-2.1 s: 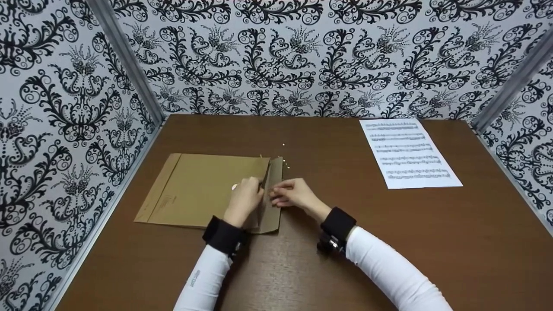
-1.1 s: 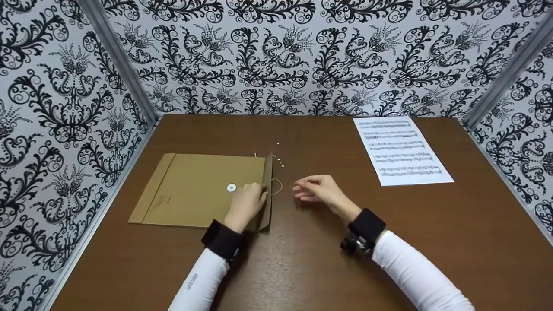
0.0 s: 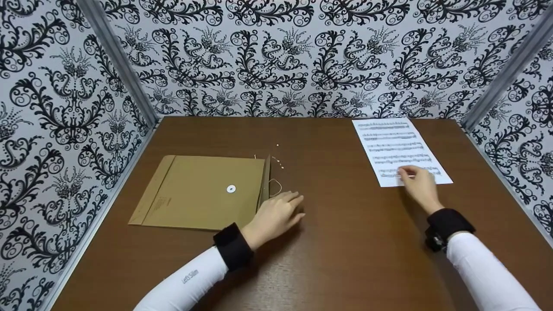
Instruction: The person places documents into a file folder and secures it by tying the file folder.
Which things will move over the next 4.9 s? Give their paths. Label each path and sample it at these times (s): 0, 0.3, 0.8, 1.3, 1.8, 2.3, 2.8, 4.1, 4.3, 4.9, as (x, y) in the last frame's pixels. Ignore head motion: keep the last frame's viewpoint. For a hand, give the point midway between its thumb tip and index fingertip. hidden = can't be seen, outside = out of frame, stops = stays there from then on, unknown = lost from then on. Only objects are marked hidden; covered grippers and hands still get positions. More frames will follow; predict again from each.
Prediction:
white sheet of music: (400, 151) (400, 151) (400, 151) (400, 152) (392, 157) (383, 164) (372, 172) (343, 188) (340, 191) (333, 196)
right hand: (401, 172) (416, 173) (417, 175) (414, 177) (408, 183) (399, 191) (387, 201) (361, 226) (357, 228) (351, 237)

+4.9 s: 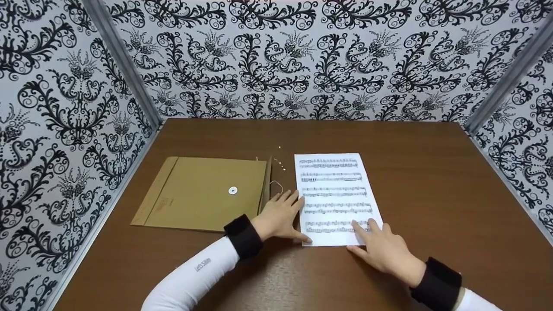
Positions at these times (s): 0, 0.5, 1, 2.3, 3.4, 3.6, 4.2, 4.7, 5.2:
white sheet of music: (334, 198) (335, 199) (335, 200) (335, 200) (336, 198) (336, 198) (337, 196) (341, 191) (343, 189)
right hand: (352, 240) (351, 240) (362, 214) (368, 186) (365, 194) (366, 195) (368, 195) (373, 194) (375, 193)

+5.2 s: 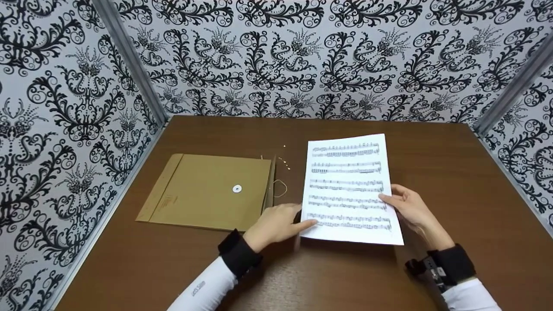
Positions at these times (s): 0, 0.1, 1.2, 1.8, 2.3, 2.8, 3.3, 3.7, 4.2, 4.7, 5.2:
white sheet of music: (348, 189) (348, 189) (337, 186) (328, 181) (325, 185) (322, 194) (320, 204) (321, 208) (325, 207) (329, 196) (331, 181)
left hand: (314, 218) (314, 218) (298, 195) (287, 189) (279, 191) (275, 196) (273, 200) (273, 202) (275, 200) (277, 185) (288, 183)
right hand: (380, 194) (380, 195) (369, 189) (368, 184) (371, 179) (377, 178) (372, 189) (370, 194) (373, 191) (380, 186) (384, 179)

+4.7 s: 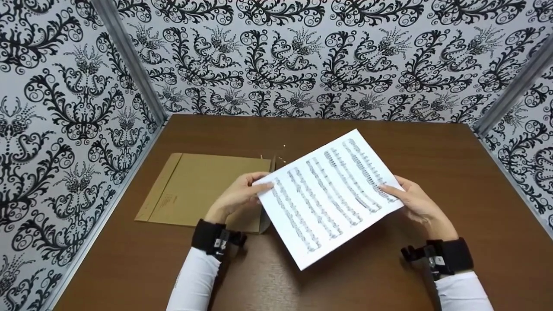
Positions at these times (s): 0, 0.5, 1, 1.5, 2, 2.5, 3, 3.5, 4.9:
white sheet of music: (329, 196) (331, 181) (329, 179) (327, 183) (326, 186) (330, 196) (331, 204) (331, 205) (325, 188)
left hand: (277, 185) (288, 184) (294, 183) (290, 184) (289, 186) (288, 193) (291, 195) (289, 197) (273, 194)
right hand: (381, 186) (384, 180) (381, 179) (378, 183) (378, 186) (379, 186) (374, 194) (369, 199) (359, 184)

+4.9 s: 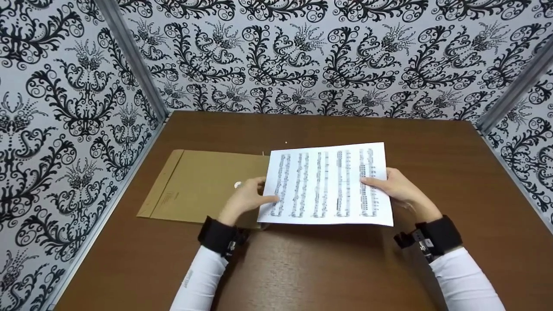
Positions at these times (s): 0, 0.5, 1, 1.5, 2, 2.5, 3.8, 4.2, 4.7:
white sheet of music: (327, 185) (327, 187) (326, 188) (324, 186) (321, 185) (321, 185) (302, 187) (296, 187) (293, 187)
left hand: (275, 190) (279, 196) (280, 200) (277, 199) (269, 197) (264, 196) stops
right hand: (361, 181) (361, 180) (359, 180) (357, 179) (354, 181) (353, 185) (335, 186) (327, 184) (314, 185)

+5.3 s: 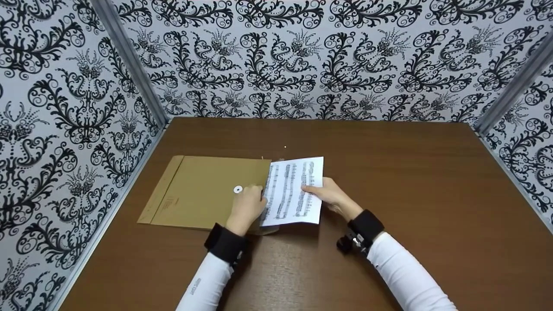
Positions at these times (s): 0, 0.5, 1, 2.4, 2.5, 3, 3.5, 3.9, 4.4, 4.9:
white sheet of music: (289, 192) (287, 191) (287, 193) (284, 192) (284, 192) (280, 191) stops
right hand: (303, 188) (299, 188) (298, 185) (307, 195) (305, 194) (296, 193) (292, 192) (289, 191) stops

